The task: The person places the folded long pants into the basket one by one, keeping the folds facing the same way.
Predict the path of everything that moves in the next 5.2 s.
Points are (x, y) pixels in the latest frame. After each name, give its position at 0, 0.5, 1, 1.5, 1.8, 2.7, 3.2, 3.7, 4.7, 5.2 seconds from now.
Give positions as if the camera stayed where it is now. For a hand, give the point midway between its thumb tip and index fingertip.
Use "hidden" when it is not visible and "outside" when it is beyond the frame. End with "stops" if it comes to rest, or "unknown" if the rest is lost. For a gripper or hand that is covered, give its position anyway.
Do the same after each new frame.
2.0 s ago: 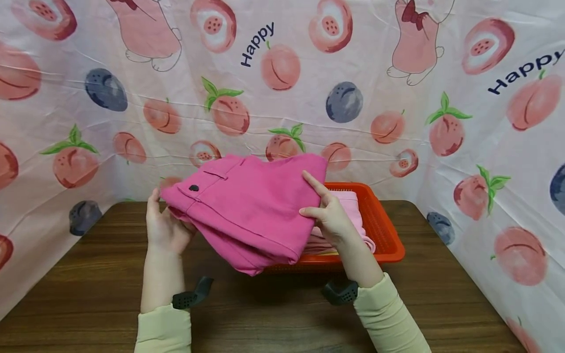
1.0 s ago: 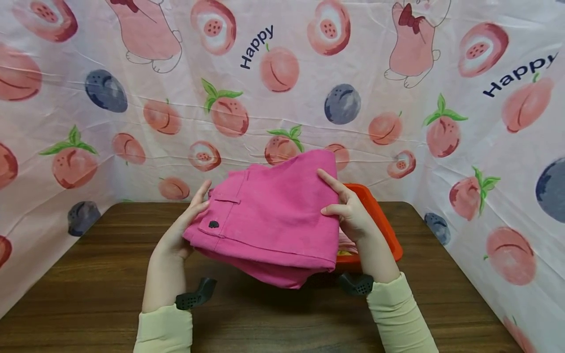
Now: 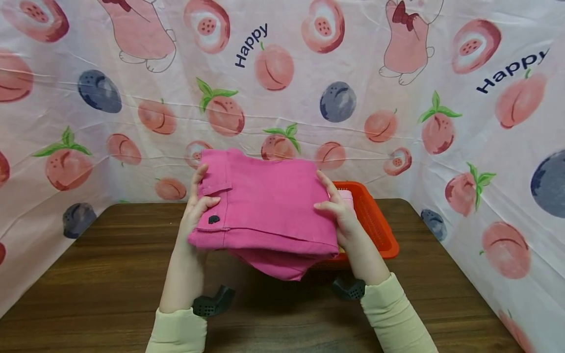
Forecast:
folded bright pink pants: (267, 208) (262, 207) (265, 211) (277, 211) (285, 207) (302, 214) (306, 209) (312, 202) (318, 198) (317, 206)
left hand: (205, 178) (202, 177) (208, 180) (217, 182) (225, 184) (242, 193) (247, 192) (253, 185) (265, 182) (266, 194)
right hand: (306, 187) (302, 197) (301, 205) (311, 203) (321, 196) (335, 192) (336, 189) (343, 180) (346, 180) (341, 191)

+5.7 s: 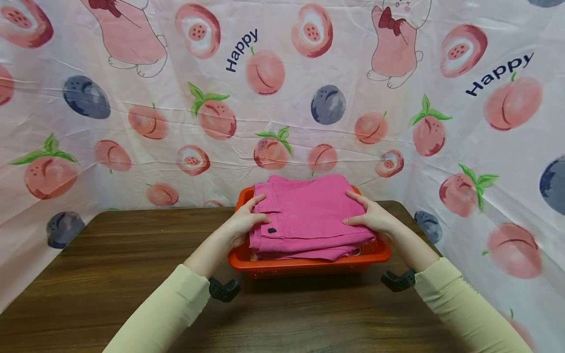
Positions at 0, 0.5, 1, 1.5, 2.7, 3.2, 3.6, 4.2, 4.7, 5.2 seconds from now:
left hand: (259, 206) (259, 209) (259, 212) (259, 212) (268, 220) unknown
right hand: (334, 205) (333, 211) (332, 215) (333, 216) (331, 226) (330, 231) (329, 232) (331, 210) (323, 204) (320, 206)

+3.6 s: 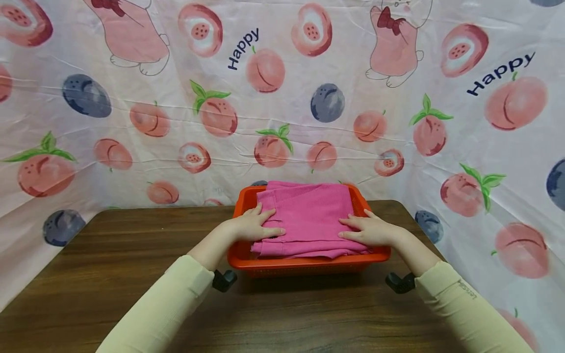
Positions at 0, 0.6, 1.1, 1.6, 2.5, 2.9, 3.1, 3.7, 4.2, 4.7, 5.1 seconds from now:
left hand: (270, 219) (269, 202) (269, 199) (269, 199) (270, 201) (269, 206) (269, 212) (269, 221) stops
right hand: (329, 227) (330, 207) (323, 200) (320, 202) (322, 205) (325, 210) (325, 217) (321, 227) (321, 229) stops

